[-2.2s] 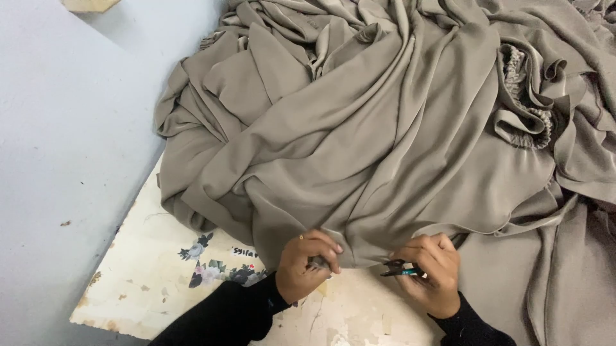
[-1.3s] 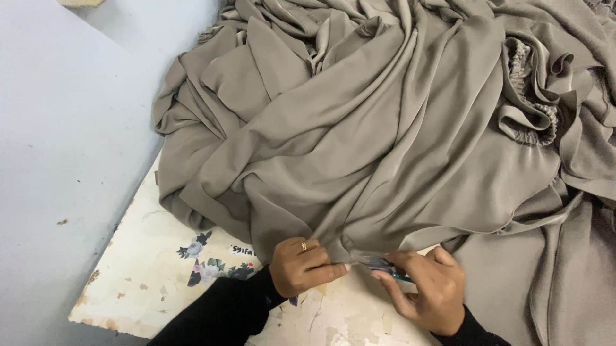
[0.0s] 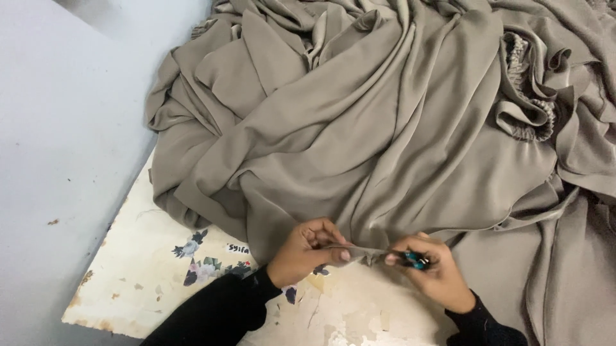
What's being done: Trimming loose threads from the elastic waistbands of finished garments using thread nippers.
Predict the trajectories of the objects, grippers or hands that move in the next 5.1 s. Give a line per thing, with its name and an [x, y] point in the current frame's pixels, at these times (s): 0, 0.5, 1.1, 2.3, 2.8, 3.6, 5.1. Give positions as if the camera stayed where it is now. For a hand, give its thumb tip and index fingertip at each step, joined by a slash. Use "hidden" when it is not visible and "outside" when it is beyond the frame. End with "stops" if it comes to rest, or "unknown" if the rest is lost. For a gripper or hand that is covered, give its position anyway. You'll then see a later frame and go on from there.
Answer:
teal and black thread nippers: [413, 259] [401, 272] [391, 259] [380, 258] [406, 268] [521, 225] [520, 224]
taupe elastic-waist trousers: [383, 161] [385, 159] [383, 160] [382, 161] [384, 162] [397, 152] [402, 142]
left hand: [350, 258]/[341, 245] [352, 250]/[358, 219] [349, 247]/[362, 215] [352, 255]/[362, 218] [355, 265]/[362, 221] [263, 195]/[271, 199] [291, 189]/[296, 199]
right hand: [391, 264]/[386, 260] [392, 263]/[385, 247] [383, 259]/[390, 247] [379, 260]/[382, 250] [373, 281]/[374, 255] [488, 204]/[492, 214] [484, 202]/[482, 202]

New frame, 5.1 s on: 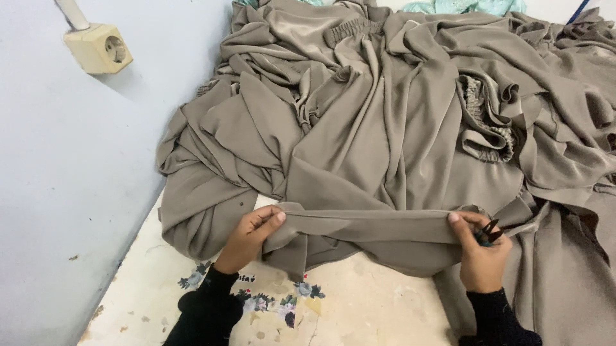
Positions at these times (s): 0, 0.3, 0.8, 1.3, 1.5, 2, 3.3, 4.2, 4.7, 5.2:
teal and black thread nippers: [487, 234] [485, 230] [395, 273] [409, 239] [450, 141] [357, 263] outside outside [496, 338] [454, 254]
taupe elastic-waist trousers: [375, 168] [375, 167] [363, 181] [352, 176] [325, 169] [328, 171] [342, 204] [335, 215] [345, 227] [352, 237]
left hand: [282, 215]/[287, 224] [285, 221]/[290, 231] [189, 194]/[174, 172] [211, 204]/[188, 157] [191, 203]/[162, 155] [194, 204]/[147, 178] [328, 335]/[325, 308] [183, 284]/[193, 282] [268, 286]/[273, 242] [333, 302]/[344, 299]
right hand: [454, 216]/[453, 217] [458, 214]/[461, 214] [373, 269]/[372, 263] [419, 242]/[404, 247] [420, 131]/[451, 111] [359, 268]/[344, 250] [349, 331]/[352, 337] [419, 332]/[415, 330] [441, 318]/[448, 288] unknown

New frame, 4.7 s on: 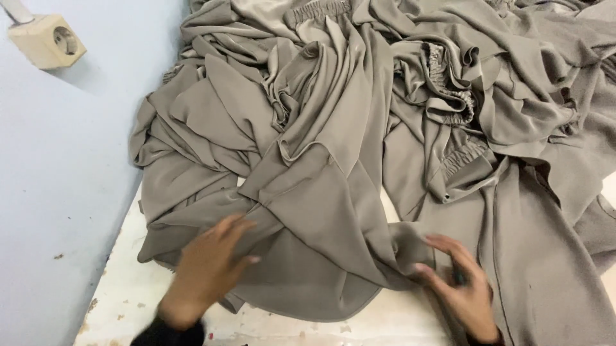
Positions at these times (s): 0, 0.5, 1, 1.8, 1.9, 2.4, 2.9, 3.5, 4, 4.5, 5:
teal and black thread nippers: [459, 277] [423, 211] [398, 165] [373, 190] [372, 191] [359, 178] [354, 193] [355, 177] [353, 178] [356, 176] [393, 147]
taupe elastic-waist trousers: [322, 197] [331, 206] [340, 249] [343, 243] [341, 242] [331, 230] [331, 230] [330, 222] [329, 223] [333, 221] [340, 188]
left hand: [256, 259]/[257, 218] [319, 267]/[328, 263] [309, 320]/[319, 301] [337, 187]/[337, 170] [333, 195]/[328, 175] [326, 188]/[315, 179] [327, 195]/[321, 184] [318, 188]/[319, 173] [319, 190]/[318, 177] [322, 193]/[319, 181] [332, 145]/[317, 147]

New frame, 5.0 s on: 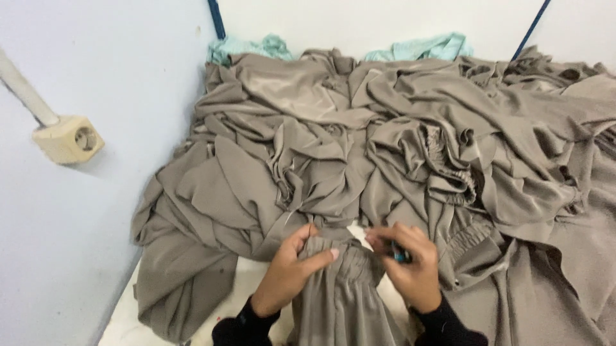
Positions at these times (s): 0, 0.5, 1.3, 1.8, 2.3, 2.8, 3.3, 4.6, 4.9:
teal and black thread nippers: [398, 253] [389, 279] [380, 269] [379, 268] [384, 268] [374, 278] [363, 289] [384, 297] [359, 303]
taupe elastic-waist trousers: [345, 298] [343, 307] [333, 302] [333, 304] [331, 304] [333, 304] [329, 304] [342, 318] [338, 315]
left hand: [336, 248]/[320, 250] [346, 270]/[327, 260] [333, 263]/[310, 266] [333, 265]/[313, 265] [331, 262]/[307, 264] [320, 251]/[317, 256] [320, 251]/[314, 261] [349, 275]/[336, 274] [350, 263]/[335, 263]
right hand: [381, 249]/[369, 235] [366, 258]/[363, 262] [367, 281]/[369, 257] [369, 273]/[368, 262] [371, 274]/[372, 259] [371, 340]/[404, 342] [362, 291]/[364, 280] [378, 278]/[359, 267] [369, 278]/[370, 270]

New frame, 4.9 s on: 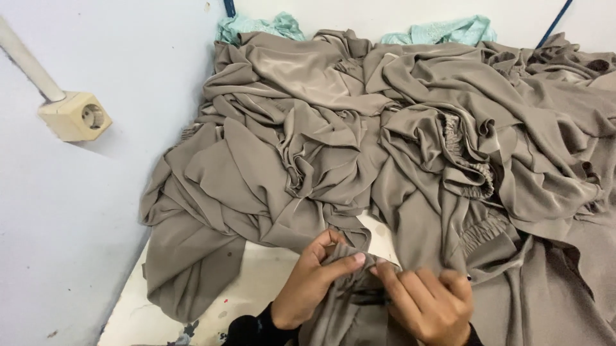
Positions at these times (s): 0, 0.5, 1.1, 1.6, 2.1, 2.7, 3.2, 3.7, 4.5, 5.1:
teal and black thread nippers: [372, 298] [390, 259] [374, 262] [378, 263] [374, 262] [432, 288] [403, 274] [397, 282] outside [366, 335]
taupe elastic-waist trousers: [348, 309] [351, 299] [345, 299] [347, 299] [347, 299] [351, 303] [350, 299] [348, 313] outside outside
left hand: [362, 256]/[346, 255] [349, 241]/[334, 243] [347, 240]/[333, 241] [348, 241]/[334, 241] [346, 240]/[332, 239] [350, 245]/[337, 244] [352, 273]/[335, 256] [352, 279]/[342, 259] [339, 290]/[326, 285] [337, 307]/[339, 274]
right hand: [383, 273]/[384, 264] [386, 267]/[388, 251] [377, 263]/[378, 253] [379, 265]/[379, 255] [380, 261]/[381, 253] [410, 283]/[401, 287] [366, 273]/[367, 267] [377, 279]/[367, 275] [360, 322]/[352, 318] [363, 325]/[353, 320]

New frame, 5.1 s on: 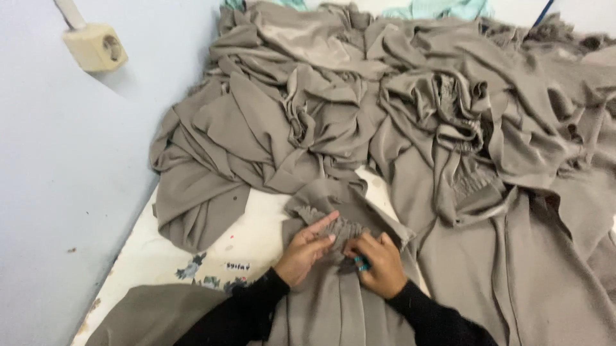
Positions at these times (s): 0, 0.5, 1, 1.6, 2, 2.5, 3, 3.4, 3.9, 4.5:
teal and black thread nippers: [360, 263] [357, 266] [358, 269] [371, 253] [375, 280] [381, 239] [372, 257] [363, 282] [367, 246] [367, 249]
left hand: [334, 237]/[337, 212] [335, 241]/[337, 216] [335, 243]/[337, 216] [341, 249]/[341, 221] [339, 249]/[339, 222] [328, 238]/[324, 209] [342, 254]/[338, 221] [332, 242]/[317, 205] [333, 243]/[319, 207] [338, 249]/[328, 213]
right hand: [358, 256]/[349, 251] [362, 263]/[353, 256] [358, 261]/[349, 259] [349, 250]/[351, 227] [345, 277]/[349, 277] [372, 244]/[376, 230] [366, 260]/[355, 246] [338, 296]/[338, 275] [360, 251]/[359, 239] [359, 251]/[361, 244]

